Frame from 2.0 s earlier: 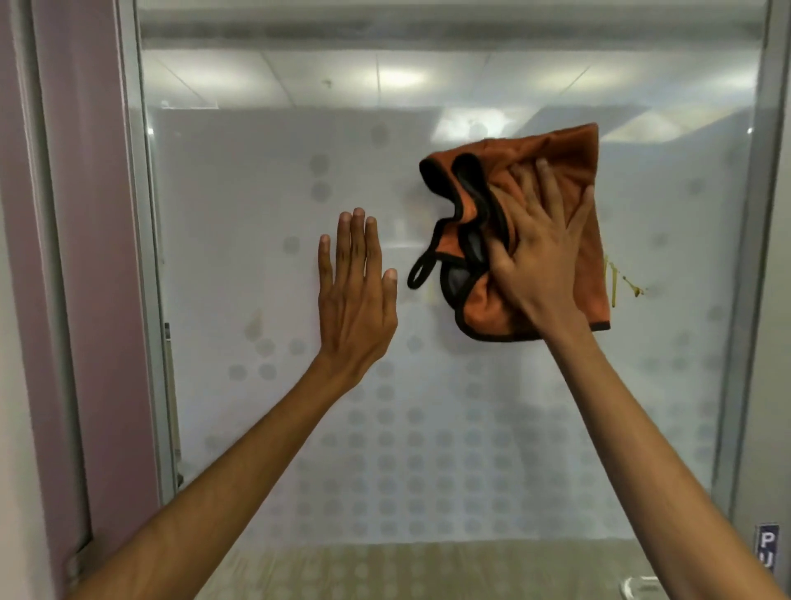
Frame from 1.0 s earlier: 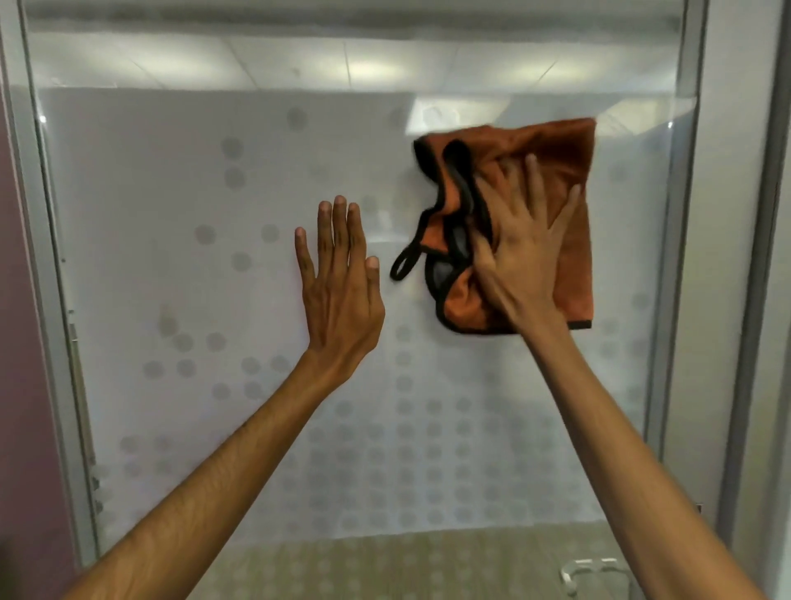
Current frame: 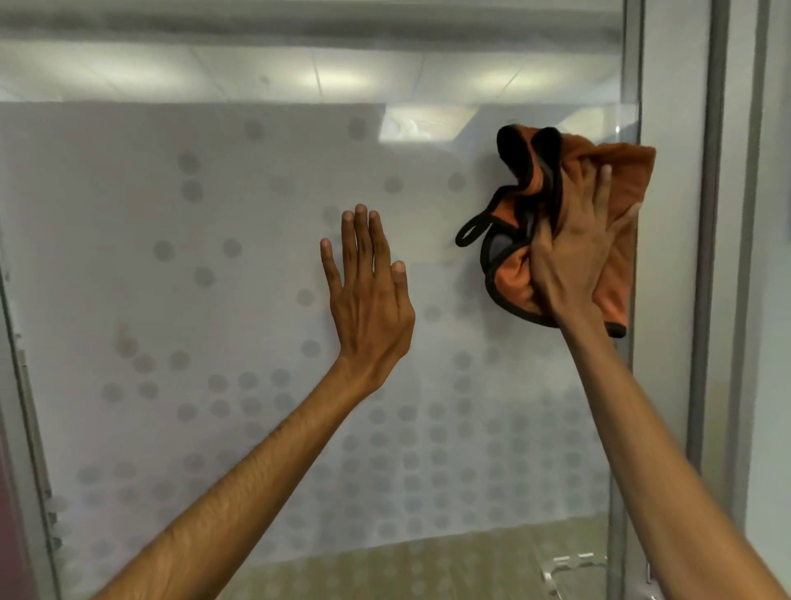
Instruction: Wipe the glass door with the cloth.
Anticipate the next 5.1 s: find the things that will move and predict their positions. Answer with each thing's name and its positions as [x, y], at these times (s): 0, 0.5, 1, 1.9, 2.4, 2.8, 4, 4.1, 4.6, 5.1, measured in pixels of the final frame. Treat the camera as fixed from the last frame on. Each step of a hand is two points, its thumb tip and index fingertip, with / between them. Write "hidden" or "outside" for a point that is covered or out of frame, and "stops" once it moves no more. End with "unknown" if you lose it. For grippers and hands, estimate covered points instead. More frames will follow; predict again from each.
orange cloth with black trim: [566, 230] [419, 156] [252, 149] [181, 420] [202, 189] [196, 356] [395, 180] [375, 177] [411, 337] [443, 278]
left hand: [392, 260]/[367, 213] [238, 239]/[206, 192] [75, 236]/[33, 186] outside [0, 294]/outside [0, 295]/outside [94, 242]/[67, 188] [114, 231]/[95, 178] [211, 314]/[184, 264] [286, 275]/[262, 225]
right hand: [544, 207]/[571, 157] [384, 131]/[395, 78] [201, 127]/[208, 72] [151, 424]/[138, 378] [156, 178]/[161, 123] [168, 358]/[155, 306] [369, 154]/[396, 105] [339, 147]/[366, 99] [388, 337]/[386, 285] [415, 274]/[418, 221]

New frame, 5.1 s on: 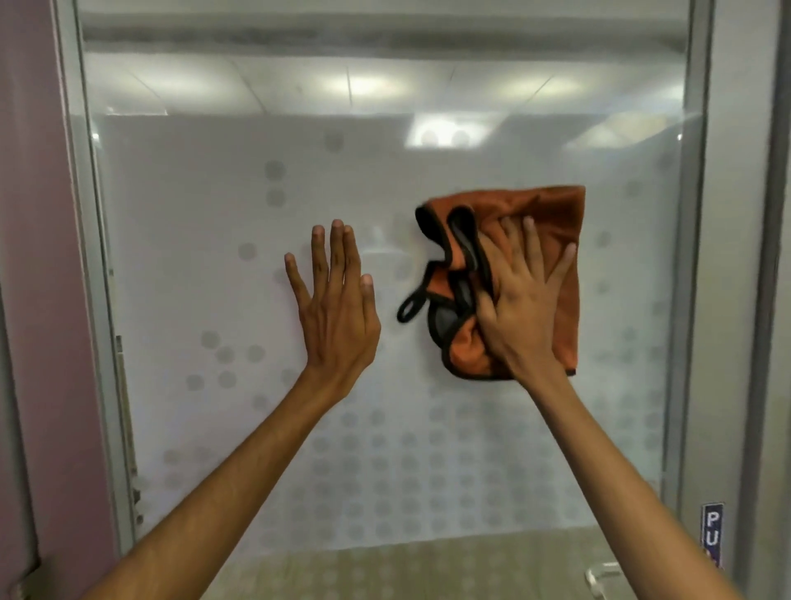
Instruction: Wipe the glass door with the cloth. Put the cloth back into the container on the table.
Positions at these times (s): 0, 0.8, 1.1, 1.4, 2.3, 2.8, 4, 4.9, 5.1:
orange cloth with black trim: [507, 282] [439, 237] [390, 265] [381, 271] [401, 345] [467, 490] hidden hidden hidden
left hand: [360, 276]/[340, 229] [335, 259]/[319, 223] [316, 256]/[285, 234] [371, 244]/[322, 241] [333, 314]/[340, 313] [399, 431]/[362, 413] unknown
right hand: [478, 278]/[483, 228] [407, 224]/[413, 178] [348, 261]/[359, 199] [374, 256]/[375, 191] [433, 337]/[476, 314] [506, 471]/[547, 451] unknown

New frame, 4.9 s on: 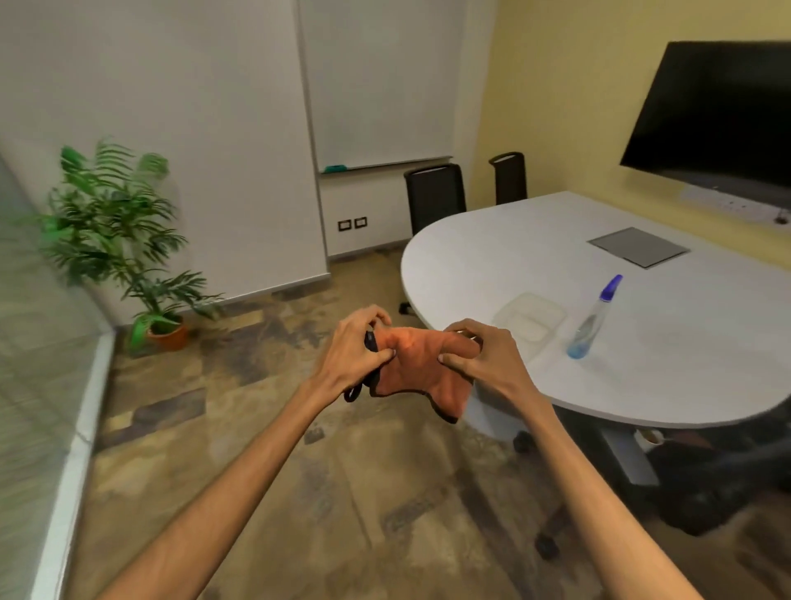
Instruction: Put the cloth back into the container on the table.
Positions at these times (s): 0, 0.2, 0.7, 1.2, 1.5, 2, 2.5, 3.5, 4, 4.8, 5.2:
orange cloth with black trim: [419, 365] [457, 336] [534, 292] [539, 287] [528, 295] [523, 309] [519, 324] stops
clear spray bottle with blue trigger: [593, 319] [593, 319] [593, 319] [593, 319] [593, 319] [593, 319] [593, 319] [593, 319] [593, 319] [600, 289] [564, 282]
left hand: [391, 355]/[388, 331] [435, 326]/[430, 308] [511, 294]/[515, 282] [522, 284]/[527, 279] [518, 292]/[525, 290] [523, 301]/[526, 302] [517, 311]/[514, 319] [521, 318]/[519, 323] [567, 306]/[576, 299] [604, 277]/[602, 262] [563, 273]/[569, 266]
right hand: [441, 361]/[446, 339] [478, 332]/[484, 315] [546, 297]/[552, 288] [549, 293]/[554, 287] [540, 303]/[545, 302] [541, 315]/[547, 317] [535, 331]/[536, 335] [538, 327]/[535, 333] [582, 311]/[603, 320] [588, 287]/[606, 288] [556, 280]/[569, 273]

